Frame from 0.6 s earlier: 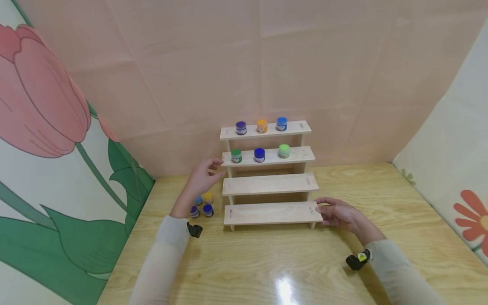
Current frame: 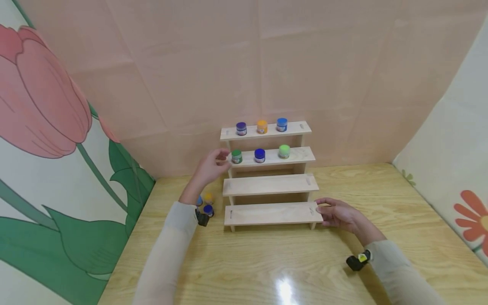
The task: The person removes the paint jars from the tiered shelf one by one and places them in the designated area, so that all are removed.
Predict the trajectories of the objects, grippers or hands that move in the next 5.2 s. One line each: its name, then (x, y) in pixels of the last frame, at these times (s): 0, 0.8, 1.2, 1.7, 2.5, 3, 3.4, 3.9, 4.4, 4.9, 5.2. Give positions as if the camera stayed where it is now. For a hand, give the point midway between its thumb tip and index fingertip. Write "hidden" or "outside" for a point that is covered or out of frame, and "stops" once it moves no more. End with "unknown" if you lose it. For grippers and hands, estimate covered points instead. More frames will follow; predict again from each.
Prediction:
dark green paint jar: (236, 157) (237, 156) (237, 156) (228, 159) (205, 176) (191, 187) (181, 196) (176, 202) (179, 209) stops
left hand: (239, 158) (247, 155) (249, 155) (239, 159) (216, 176) (202, 187) (192, 195) (187, 202) (188, 209) stops

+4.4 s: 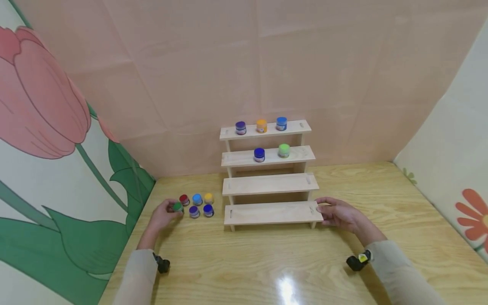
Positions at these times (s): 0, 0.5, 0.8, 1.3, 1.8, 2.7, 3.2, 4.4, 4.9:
left hand: (188, 208) (190, 209) (189, 209) (189, 197) (205, 182) (237, 161) (251, 155) (271, 152) (271, 152)

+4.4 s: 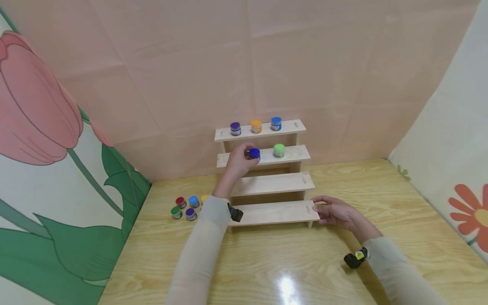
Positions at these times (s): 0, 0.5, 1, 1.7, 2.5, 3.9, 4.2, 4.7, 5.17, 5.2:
dark blue paint jar: (255, 155) (254, 155) (243, 158) (216, 168) (187, 187) (171, 216) (171, 220) stops
left hand: (266, 152) (267, 153) (255, 157) (228, 167) (198, 185) (181, 214) (182, 218) stops

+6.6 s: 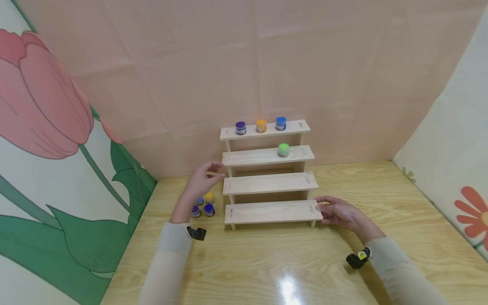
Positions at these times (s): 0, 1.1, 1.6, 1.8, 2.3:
left hand: (232, 170) (271, 154) (285, 150) (289, 148) (295, 147)

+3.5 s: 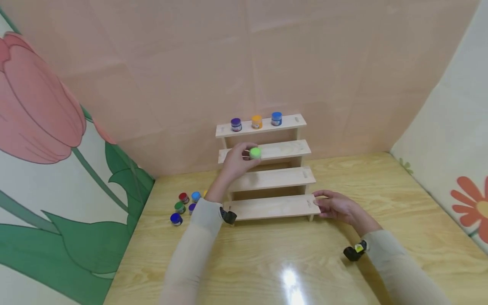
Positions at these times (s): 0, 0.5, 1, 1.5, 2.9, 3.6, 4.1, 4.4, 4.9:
light green paint jar: (255, 154) (232, 162) (214, 175) (205, 187) (192, 216) (195, 220) stops
left hand: (267, 153) (244, 161) (225, 174) (216, 186) (203, 214) (204, 219) (204, 216) (206, 197) (225, 159)

